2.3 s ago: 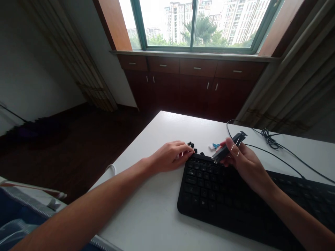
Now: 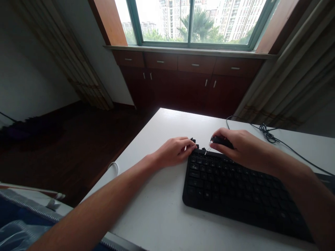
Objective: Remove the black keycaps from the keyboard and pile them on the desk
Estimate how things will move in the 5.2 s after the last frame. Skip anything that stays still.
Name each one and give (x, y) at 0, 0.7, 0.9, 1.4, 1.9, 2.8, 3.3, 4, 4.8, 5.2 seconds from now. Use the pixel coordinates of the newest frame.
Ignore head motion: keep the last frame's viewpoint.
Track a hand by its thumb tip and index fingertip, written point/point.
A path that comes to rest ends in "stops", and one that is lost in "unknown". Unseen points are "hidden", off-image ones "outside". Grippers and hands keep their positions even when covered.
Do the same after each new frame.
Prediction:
black keycap puller with wire loop: (221, 142) (207, 151) (209, 148) (222, 136) (219, 138) (199, 150) (197, 152) (203, 145) (198, 145) (196, 148)
left hand: (194, 149)/(197, 149) (194, 150)/(195, 152) (195, 149)/(195, 152) (195, 149)/(197, 150) (195, 149)/(196, 151) (194, 149)/(192, 153) (193, 149)/(192, 154) (194, 149)/(194, 153) (191, 149)/(188, 154) (191, 151)/(188, 153)
right hand: (211, 145)/(211, 142) (200, 155)/(199, 155) (201, 150)/(201, 151) (210, 140)/(212, 141) (209, 140)/(214, 143) (195, 154)/(201, 157) (194, 156)/(199, 159) (195, 146)/(206, 154) (197, 151)/(200, 151) (191, 152)/(194, 153)

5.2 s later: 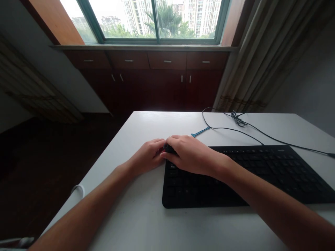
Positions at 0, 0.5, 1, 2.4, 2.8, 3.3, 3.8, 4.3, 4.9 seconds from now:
black keycap puller with wire loop: (170, 149) (171, 144) (172, 144) (183, 140) (174, 152) (170, 146) (167, 147) (167, 150) (170, 148)
right hand: (164, 154)/(169, 154) (167, 151)/(174, 153) (168, 150)/(174, 152) (173, 147)/(175, 145) (166, 159)/(172, 158) (165, 153)/(172, 152) (165, 153)/(169, 153) stops

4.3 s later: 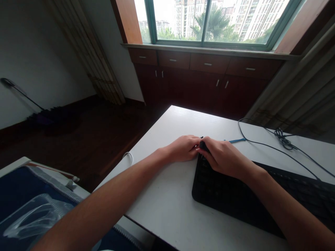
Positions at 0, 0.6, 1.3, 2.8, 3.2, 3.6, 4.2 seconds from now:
black keycap puller with wire loop: (204, 146) (207, 146) (205, 147) (206, 157) (231, 141) (245, 139) (242, 140)
right hand: (202, 150)/(206, 152) (201, 149)/(206, 151) (202, 152)/(205, 152) (213, 158)/(210, 159) (217, 145)/(219, 145) (228, 130)/(224, 128) (238, 125)/(225, 132)

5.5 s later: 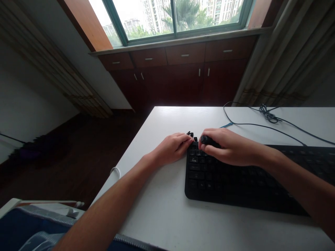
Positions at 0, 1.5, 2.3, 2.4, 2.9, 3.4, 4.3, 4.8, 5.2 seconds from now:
black keycap puller with wire loop: (208, 142) (201, 144) (206, 142) (207, 141) (203, 142) stops
right hand: (203, 147)/(201, 150) (197, 148)/(196, 147) (199, 149)/(195, 146) (199, 148)/(196, 145) (197, 146)/(201, 148) (196, 148)/(199, 149) (195, 147)/(197, 146) (194, 149)/(198, 145) (194, 149)/(199, 147)

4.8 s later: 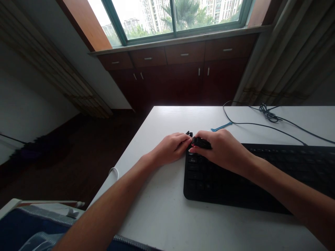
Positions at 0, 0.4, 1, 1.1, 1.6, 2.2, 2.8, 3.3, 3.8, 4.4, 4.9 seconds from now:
black keycap puller with wire loop: (201, 143) (202, 143) (200, 147) (199, 151) (201, 148) (204, 143) (206, 144) (204, 144) (205, 143) (204, 149) (205, 143)
left hand: (191, 142)/(188, 148) (191, 142)/(189, 148) (200, 162)/(205, 136) (200, 161)/(205, 134) (201, 154)/(205, 149) (199, 164)/(199, 148) (193, 159)/(197, 154) (193, 156)/(196, 153) (192, 154)/(194, 153) (198, 166)/(203, 131) (194, 162)/(198, 142)

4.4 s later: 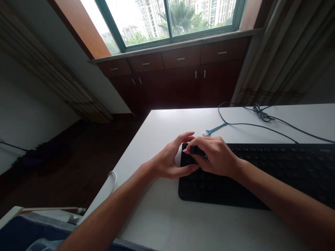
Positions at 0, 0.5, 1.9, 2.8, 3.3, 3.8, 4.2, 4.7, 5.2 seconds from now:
black keycap puller with wire loop: (197, 151) (198, 144) (199, 143) (200, 146) (200, 146) (201, 143) (198, 140) (191, 142) (197, 140)
left hand: (192, 167)/(196, 133) (189, 164)/(192, 144) (188, 165)/(188, 154) (187, 166)/(189, 154) (183, 159)/(188, 155) (182, 159)/(188, 155) (183, 159)/(188, 155) stops
right hand: (192, 152)/(189, 151) (191, 149)/(191, 150) (191, 154)/(195, 154) (192, 155)/(195, 154) (189, 156)/(198, 157) (190, 156)/(194, 154) (188, 154)/(195, 153) (187, 153)/(198, 153) (192, 151)/(195, 148)

